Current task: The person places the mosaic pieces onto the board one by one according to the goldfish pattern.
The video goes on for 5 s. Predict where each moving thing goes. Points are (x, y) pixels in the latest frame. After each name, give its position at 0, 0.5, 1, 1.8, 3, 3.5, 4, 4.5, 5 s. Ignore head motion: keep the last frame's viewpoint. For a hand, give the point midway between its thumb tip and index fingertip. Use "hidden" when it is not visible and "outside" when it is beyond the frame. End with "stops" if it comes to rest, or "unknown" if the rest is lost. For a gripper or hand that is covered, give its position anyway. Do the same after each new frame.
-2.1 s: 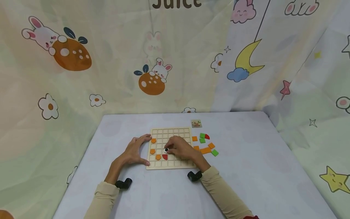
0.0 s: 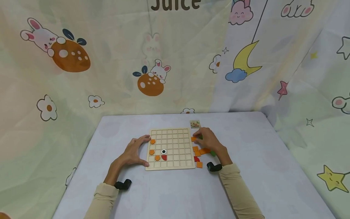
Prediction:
orange square tile: (194, 139) (194, 140) (194, 140) (184, 141) (166, 146) (165, 146) stops
right hand: (195, 140) (195, 141) (195, 140) (185, 142) (167, 146) (166, 146) (166, 146) (166, 145) (180, 140)

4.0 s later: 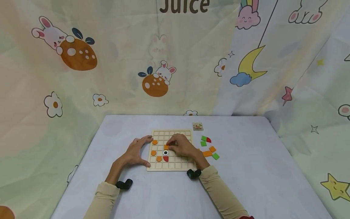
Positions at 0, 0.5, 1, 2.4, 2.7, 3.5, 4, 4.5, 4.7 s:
red quarter-circle tile: (209, 140) (209, 140) (209, 140) (209, 139) (210, 138) (187, 133) (171, 139) (166, 141) (166, 140)
right hand: (168, 147) (169, 146) (183, 142) (210, 140) (211, 139) (188, 135) (172, 139) (167, 140) (166, 142)

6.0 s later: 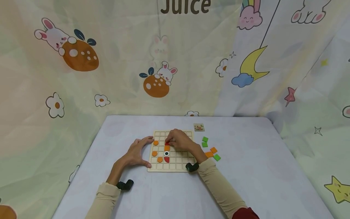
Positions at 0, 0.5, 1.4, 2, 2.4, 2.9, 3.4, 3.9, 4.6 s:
green square tile: (205, 145) (205, 145) (205, 145) (205, 145) (205, 145) (205, 144) (204, 145) (200, 146) (193, 150)
right hand: (167, 143) (177, 141) (195, 140) (203, 141) (206, 143) (206, 146) (206, 146) (201, 148) (194, 152)

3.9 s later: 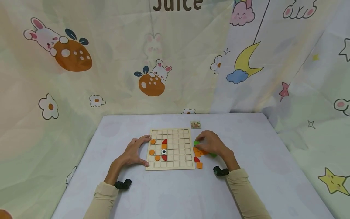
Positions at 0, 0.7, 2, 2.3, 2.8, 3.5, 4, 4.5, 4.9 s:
green square tile: (196, 143) (190, 148) (196, 143) stops
orange square tile: (202, 153) hidden (201, 150) (193, 149) (175, 155) (172, 157) stops
right hand: (197, 145) (191, 149) (203, 152) (193, 151) (176, 157) (174, 158) (172, 159) (171, 159) (188, 152)

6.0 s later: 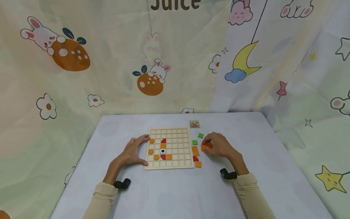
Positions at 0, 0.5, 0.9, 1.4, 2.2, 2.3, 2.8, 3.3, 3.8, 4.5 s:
orange square tile: (204, 147) (196, 148) (188, 149) (178, 150) (170, 150) stops
right hand: (205, 148) (197, 149) (188, 151) (178, 151) (172, 151) (172, 151) (169, 152) (183, 145) (210, 146) (207, 144)

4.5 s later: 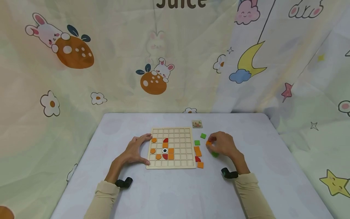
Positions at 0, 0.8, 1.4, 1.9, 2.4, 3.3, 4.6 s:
orange square tile: (209, 144) (191, 144) (180, 144) (173, 145) stops
right hand: (210, 145) (191, 145) (180, 145) (173, 146) (173, 145) (183, 144) (202, 155)

